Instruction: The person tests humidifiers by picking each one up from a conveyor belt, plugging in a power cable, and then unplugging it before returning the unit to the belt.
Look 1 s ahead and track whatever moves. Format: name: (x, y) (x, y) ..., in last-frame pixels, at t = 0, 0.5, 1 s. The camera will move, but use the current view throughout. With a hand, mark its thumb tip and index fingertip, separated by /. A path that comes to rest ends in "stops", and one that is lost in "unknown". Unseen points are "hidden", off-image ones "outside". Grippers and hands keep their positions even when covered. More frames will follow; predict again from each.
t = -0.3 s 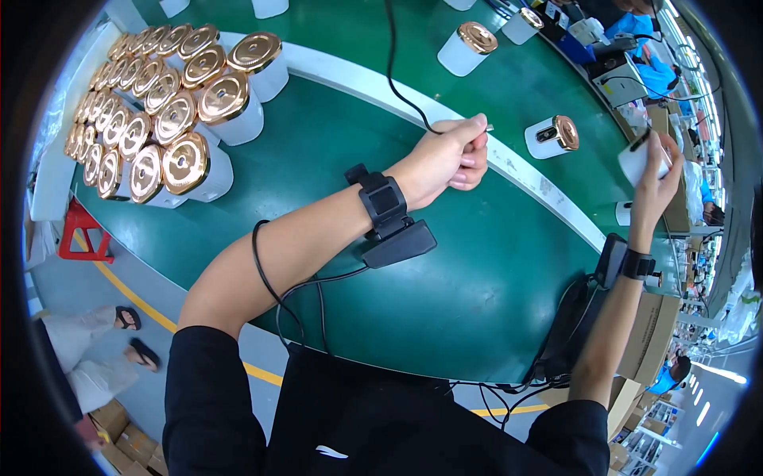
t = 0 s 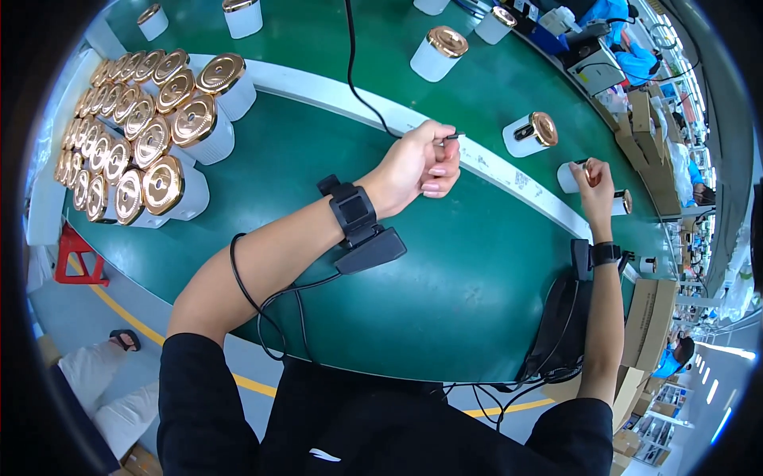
white humidifier with gold lid: (529, 133) (505, 128) (494, 141)
black power cable: (355, 94) (380, 104) (389, 113)
left hand: (456, 131)/(442, 158) (470, 138)/(461, 172) (468, 143)/(447, 171)
right hand: (577, 165)/(591, 158) (511, 106)/(509, 92) (481, 123)/(495, 101)

